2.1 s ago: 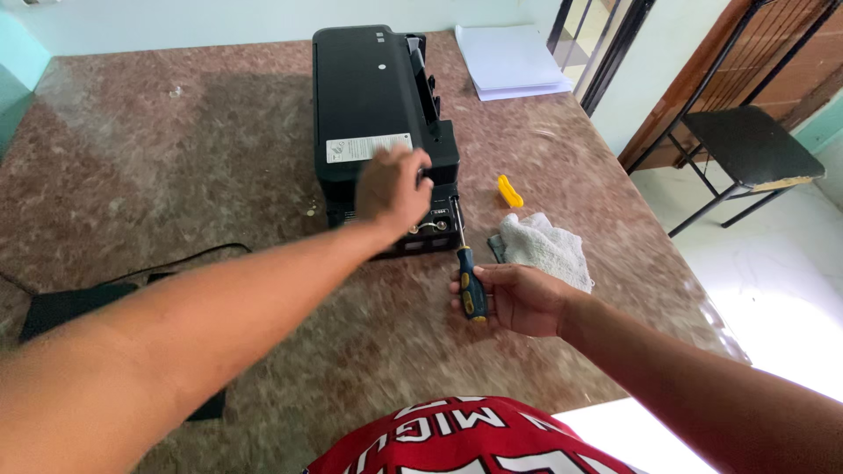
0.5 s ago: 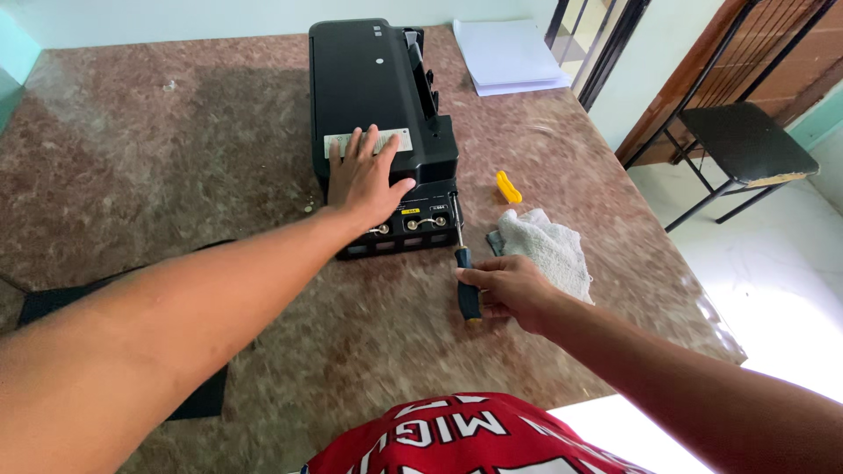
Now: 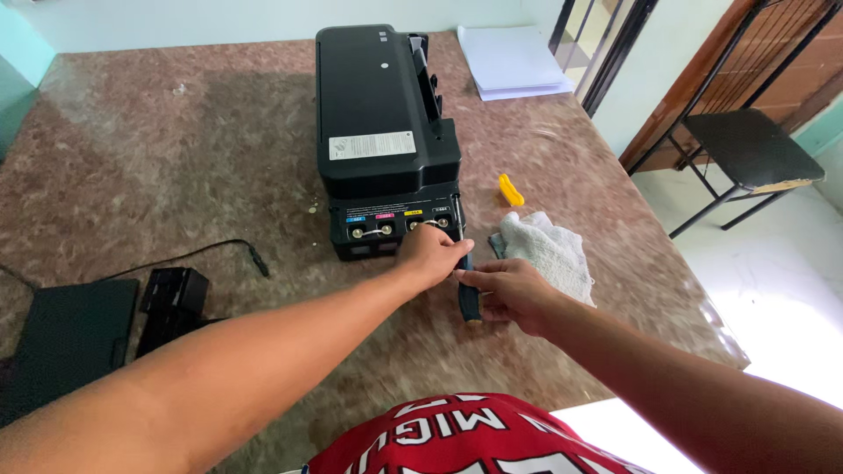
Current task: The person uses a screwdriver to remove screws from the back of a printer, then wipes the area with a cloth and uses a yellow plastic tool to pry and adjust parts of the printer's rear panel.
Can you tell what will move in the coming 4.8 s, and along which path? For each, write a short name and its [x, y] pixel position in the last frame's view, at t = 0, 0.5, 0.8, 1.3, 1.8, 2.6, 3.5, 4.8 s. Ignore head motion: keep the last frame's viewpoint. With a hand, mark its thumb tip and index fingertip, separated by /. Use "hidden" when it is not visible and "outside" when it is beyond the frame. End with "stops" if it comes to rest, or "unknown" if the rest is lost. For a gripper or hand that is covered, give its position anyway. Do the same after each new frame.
left hand: [474, 244]/[452, 262] [470, 248]/[463, 261] [468, 246]/[466, 259] [472, 248]/[465, 257] [466, 241]/[464, 250] [469, 237]/[463, 247] [467, 240]/[468, 246] [468, 238]/[469, 242]
right hand: [461, 273]/[460, 279] [462, 271]/[461, 283] [469, 273]/[457, 281] [471, 270]/[460, 277] [461, 269]/[457, 275] [468, 275]/[458, 274] [468, 274]/[463, 286] [478, 264]/[457, 279]

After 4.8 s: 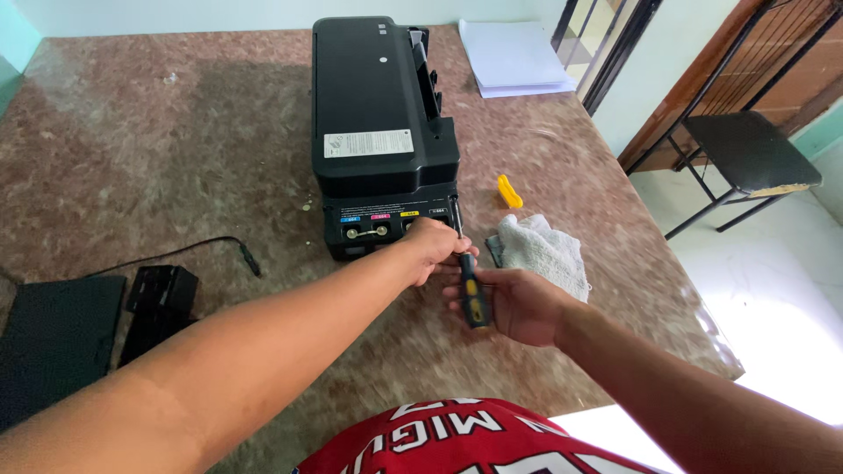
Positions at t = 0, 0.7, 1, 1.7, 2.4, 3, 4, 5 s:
blue and yellow screwdriver: [468, 274] [465, 274] [466, 275] [464, 275] [469, 277] [473, 282] [416, 273] [413, 282]
small metal screw: hidden hidden hidden hidden hidden [457, 208] [372, 195] hidden
left hand: [468, 241]/[468, 244] [465, 241]/[471, 245] [466, 241]/[472, 245] [465, 243]/[472, 242] [467, 243]/[471, 245] [474, 233]/[476, 239] [365, 185]/[366, 192] [263, 320]/[271, 305]
right hand: [477, 268]/[456, 282] [474, 273]/[462, 287] [476, 276]/[464, 284] [477, 279]/[466, 288] [477, 278]/[467, 290] [484, 286]/[475, 290] [426, 280]/[419, 282] [424, 291]/[419, 293]

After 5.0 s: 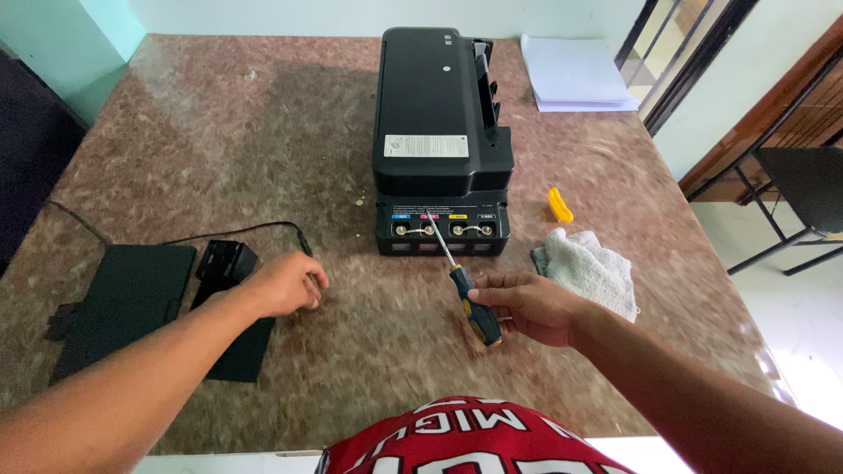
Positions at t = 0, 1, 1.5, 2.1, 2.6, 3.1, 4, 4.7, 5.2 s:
blue and yellow screwdriver: [462, 283] [442, 283] [390, 271] [381, 272] [383, 271] [381, 274] [373, 273] stops
left hand: [315, 302]/[323, 290] [332, 276]/[328, 276] [388, 227]/[389, 237] [382, 232]/[382, 240] [386, 237]/[382, 245] [387, 238]/[382, 246] [383, 236]/[381, 242] stops
right hand: [473, 293]/[466, 295] [451, 288]/[443, 294] [392, 274]/[387, 281] [384, 273]/[378, 280] [390, 272]/[377, 279] [375, 276]/[376, 282] [366, 283]/[374, 293] stops

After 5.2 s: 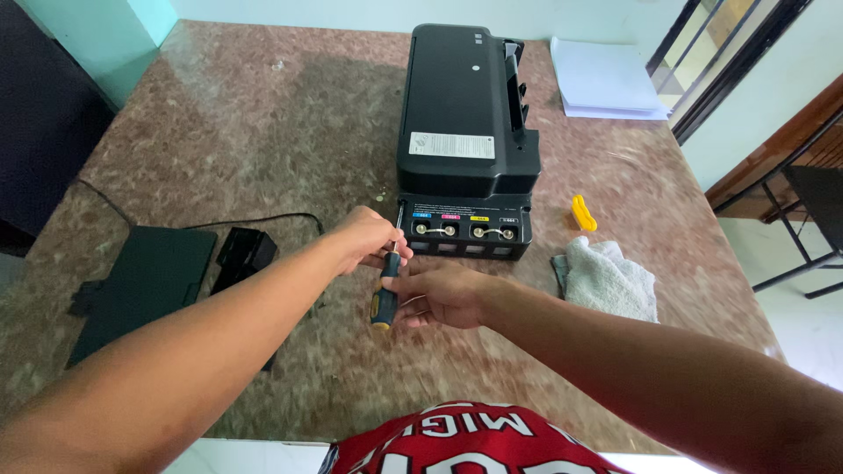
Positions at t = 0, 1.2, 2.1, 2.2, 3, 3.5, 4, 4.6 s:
blue and yellow screwdriver: [390, 270] [387, 269] [391, 271] [391, 274] [395, 275] [399, 282] [398, 290] [414, 290]
small metal screw: hidden hidden hidden hidden [401, 205] [398, 210] [380, 198] hidden
left hand: [398, 234]/[403, 242] [396, 227]/[405, 243] [402, 226]/[404, 240] [406, 231]/[405, 241] [398, 226]/[406, 241] [397, 218]/[401, 237] [381, 203]/[385, 209] [345, 271]/[337, 271]
right hand: [387, 281]/[388, 289] [387, 282]/[382, 297] [384, 283]/[382, 304] [382, 286]/[384, 309] [393, 297]/[391, 310] [399, 305]/[403, 309] [405, 323]/[412, 321] [420, 319]/[425, 320]

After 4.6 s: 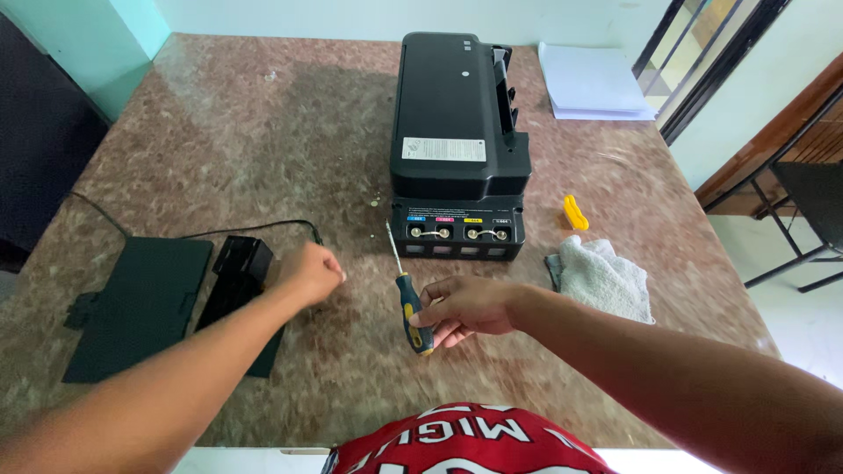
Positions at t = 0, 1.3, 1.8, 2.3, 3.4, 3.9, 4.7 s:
blue and yellow screwdriver: [407, 292] [503, 247] [661, 231] [655, 243] [653, 236] stops
white-grey cloth: [599, 278] [599, 278] [599, 278] [599, 278] [518, 223] [525, 224] [464, 206]
left hand: [341, 277]/[333, 277] [399, 230]/[393, 229] [412, 223]/[405, 208] [417, 205]/[390, 195] [419, 205]/[404, 213] [420, 207]/[410, 211] [410, 208]/[406, 206]
right hand: [414, 321]/[420, 322] [523, 270]/[518, 272] [656, 248]/[663, 257] [646, 263]/[671, 273] [508, 217]/[494, 193] [520, 216]/[499, 193] [440, 228]/[426, 208]

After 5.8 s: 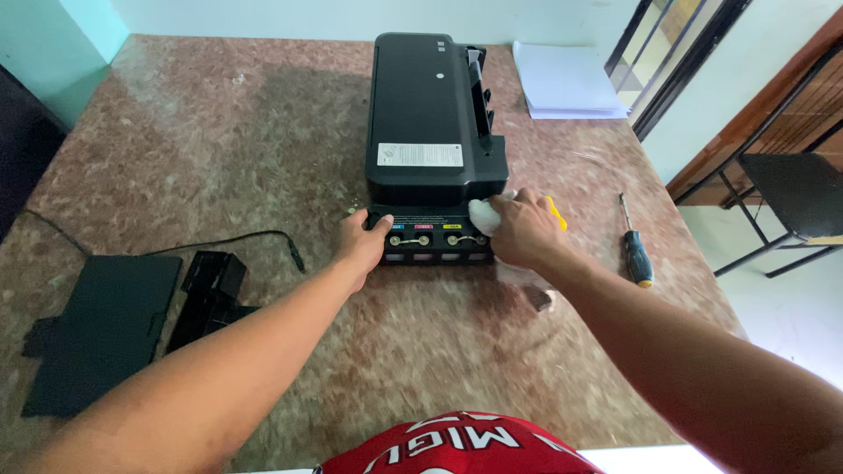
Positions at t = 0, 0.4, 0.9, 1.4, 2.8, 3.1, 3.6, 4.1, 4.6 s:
white-grey cloth: [514, 248] [518, 248] [458, 257] [416, 263] [383, 270] [373, 272] [361, 276] [360, 276] [474, 267]
left hand: [389, 215]/[367, 210] [391, 218]/[382, 216] [385, 218]/[374, 213] [362, 214]/[349, 199] [364, 244]/[371, 221] [358, 246]/[376, 219] [352, 248]/[374, 221] [357, 253]/[373, 219] [477, 235]/[484, 210]
right hand: [504, 234]/[485, 198] [505, 236]/[485, 199] [431, 248]/[424, 218] [379, 238]/[385, 214] [501, 252]/[496, 215] [497, 255]/[498, 213] [497, 258]/[498, 214] [495, 257]/[498, 212] [483, 244]/[476, 232]

